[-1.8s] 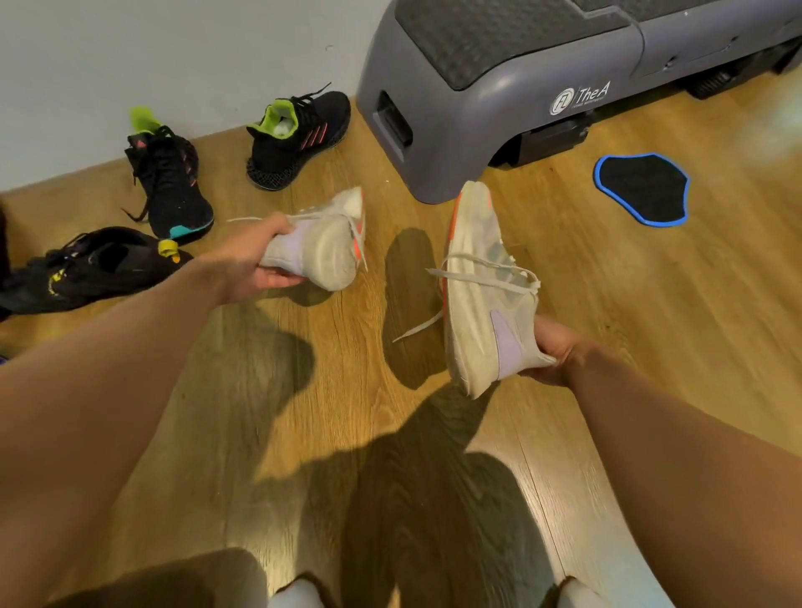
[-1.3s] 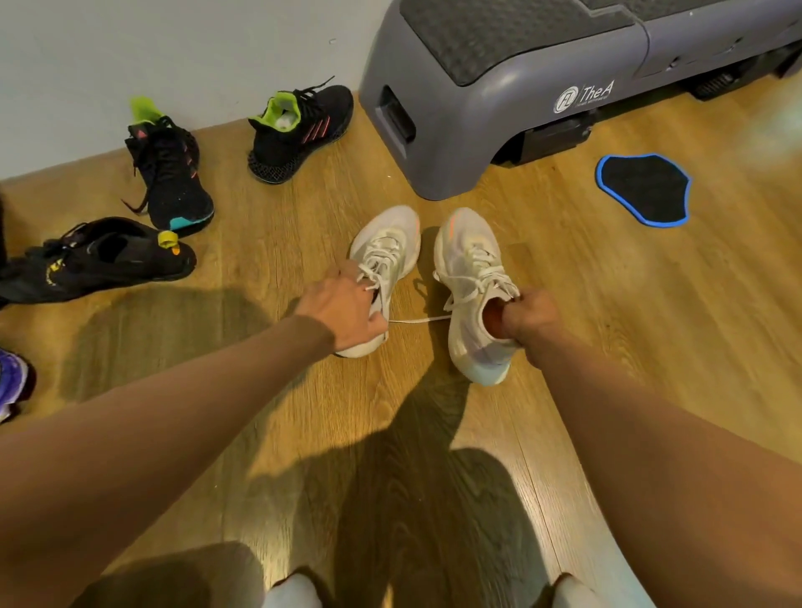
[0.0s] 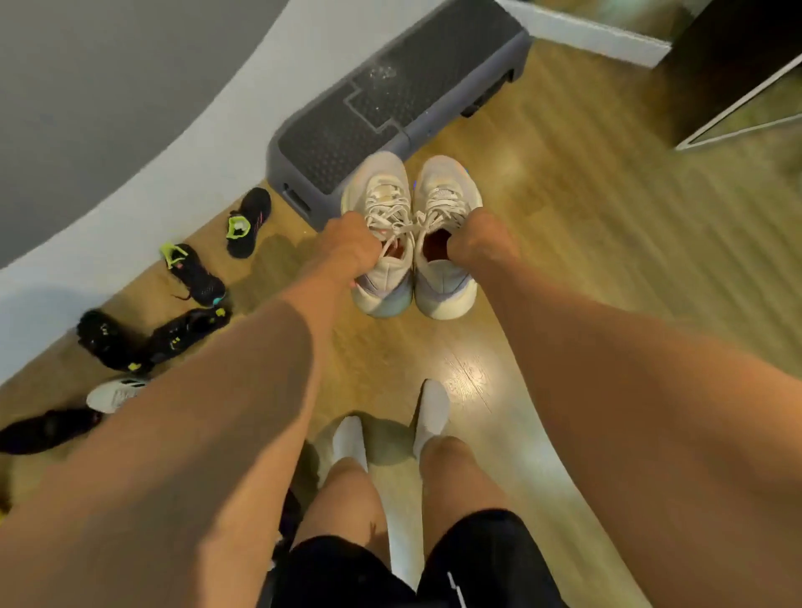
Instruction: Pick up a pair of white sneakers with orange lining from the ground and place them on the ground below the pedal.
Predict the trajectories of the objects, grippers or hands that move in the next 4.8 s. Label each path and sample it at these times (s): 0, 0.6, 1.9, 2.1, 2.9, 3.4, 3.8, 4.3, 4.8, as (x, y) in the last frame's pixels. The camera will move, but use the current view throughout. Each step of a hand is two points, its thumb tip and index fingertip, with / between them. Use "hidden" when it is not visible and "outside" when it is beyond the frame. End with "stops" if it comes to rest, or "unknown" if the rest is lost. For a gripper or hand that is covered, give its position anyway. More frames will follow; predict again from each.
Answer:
white sneaker with orange lining: (380, 234) outside outside outside outside outside outside stops
white sneaker with orange lining: (446, 237) (744, 270) outside outside outside outside outside stops
left hand: (366, 241)/(360, 231) outside/(773, 235) outside outside outside outside outside outside outside
right hand: (457, 241)/(464, 230) outside outside outside outside outside outside outside outside

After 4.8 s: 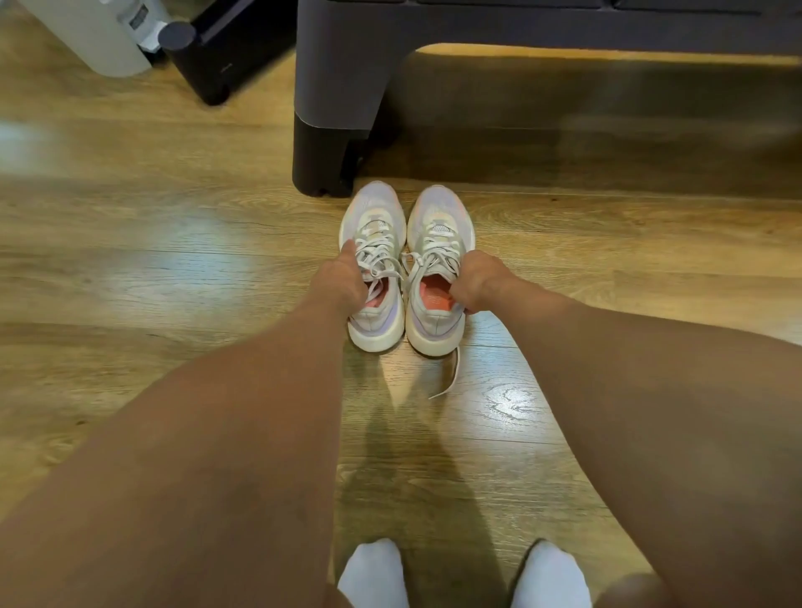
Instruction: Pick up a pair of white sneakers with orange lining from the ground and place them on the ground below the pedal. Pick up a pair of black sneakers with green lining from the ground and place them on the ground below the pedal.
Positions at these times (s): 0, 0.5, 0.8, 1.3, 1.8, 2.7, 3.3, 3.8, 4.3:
left hand: (361, 282)/(346, 238) (291, 122)/(251, 78) unknown
right hand: (457, 291)/(458, 290) (406, 55)/(439, 88) unknown

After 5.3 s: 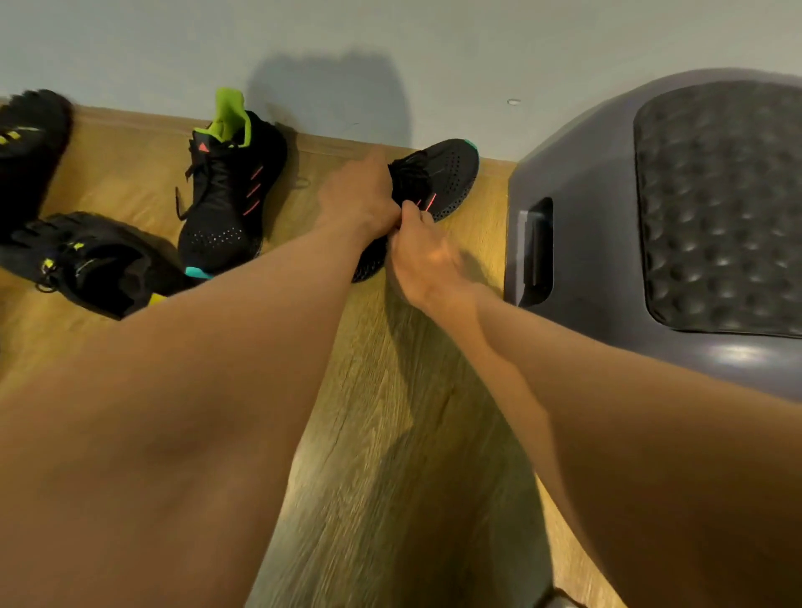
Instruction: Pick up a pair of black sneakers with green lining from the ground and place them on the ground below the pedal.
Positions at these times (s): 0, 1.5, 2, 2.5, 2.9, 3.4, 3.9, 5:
black sneaker with green lining: (417, 194) (118, 267) (111, 257) (122, 253) (157, 261) (227, 273) (281, 311) outside
black sneaker with green lining: (231, 188) (231, 188) (226, 196) (272, 205) (306, 239) (367, 271) (360, 282) hidden
left hand: (394, 199)/(381, 174) (101, 231)/(41, 242) (75, 217)/(25, 211) (88, 223)/(41, 201) (128, 236)/(75, 213) (203, 246)/(155, 218) (277, 281)/(228, 258) unknown
right hand: (400, 230)/(396, 227) (189, 214)/(128, 161) (260, 201)/(195, 160) (280, 224)/(273, 190) (295, 229)/(308, 240) (370, 255)/(370, 267) (335, 268)/(357, 252) unknown

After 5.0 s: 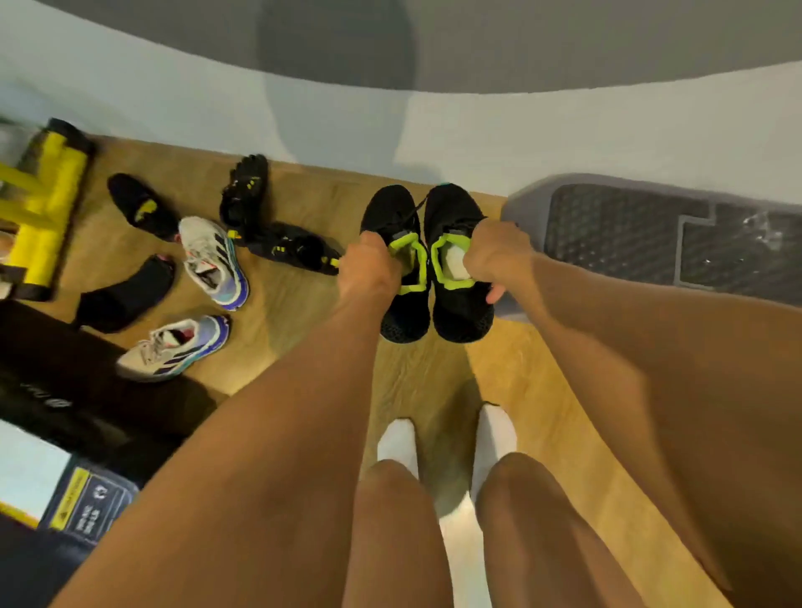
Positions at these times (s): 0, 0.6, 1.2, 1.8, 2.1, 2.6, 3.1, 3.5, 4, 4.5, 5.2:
black sneaker with green lining: (397, 263) hidden hidden hidden hidden hidden hidden outside outside outside outside
black sneaker with green lining: (457, 263) hidden hidden hidden hidden hidden hidden outside outside outside outside

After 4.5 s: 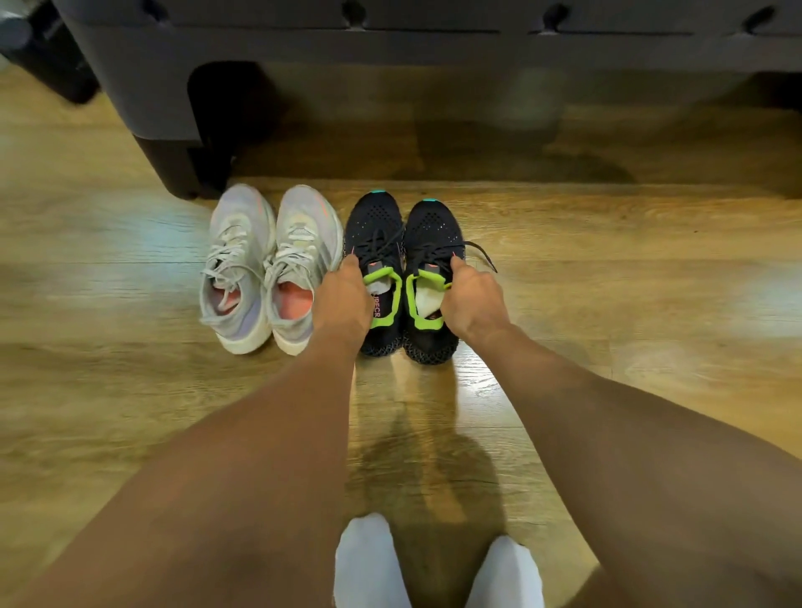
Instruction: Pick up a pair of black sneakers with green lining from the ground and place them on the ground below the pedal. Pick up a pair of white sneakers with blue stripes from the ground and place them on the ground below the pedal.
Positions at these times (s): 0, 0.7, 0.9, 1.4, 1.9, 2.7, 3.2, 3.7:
black sneaker with green lining: (431, 281) (431, 306) (431, 306) (431, 306) (431, 306) hidden hidden hidden
left hand: (349, 287)/(349, 260) (328, 278)/(293, 197) unknown
right hand: (465, 293)/(456, 255) (403, 256)/(426, 166) unknown

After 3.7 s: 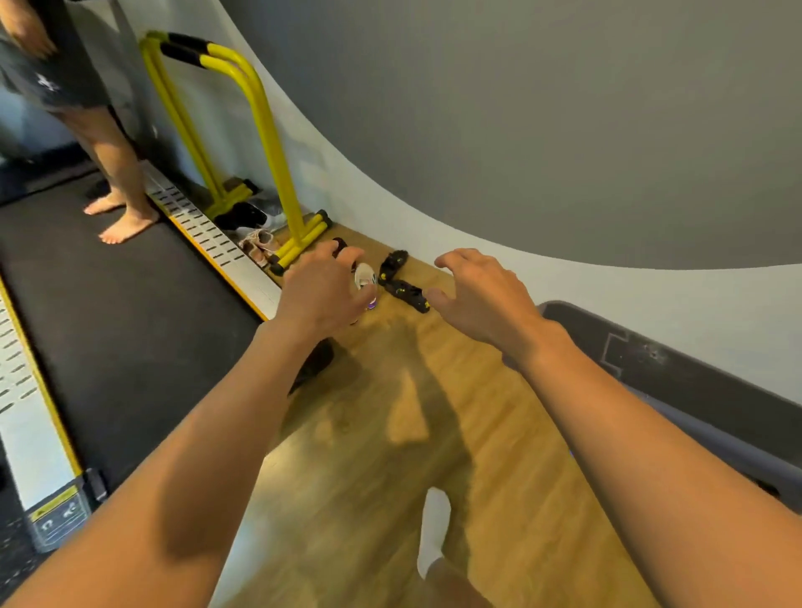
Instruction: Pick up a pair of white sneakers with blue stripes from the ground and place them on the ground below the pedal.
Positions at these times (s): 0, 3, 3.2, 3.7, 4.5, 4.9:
white sneaker with blue stripes: (365, 283) (360, 264) (366, 261) (353, 280) (358, 293) (360, 286)
left hand: (373, 283)/(358, 248) (353, 258)/(354, 257) (359, 251)/(362, 251) (345, 277)/(346, 277) (331, 305)/(317, 310) (329, 298)/(326, 301)
right hand: (428, 286)/(436, 264) (360, 263)/(356, 265) (366, 259)/(363, 262) (350, 278)/(350, 276) (353, 291)/(353, 285) (355, 285)/(356, 282)

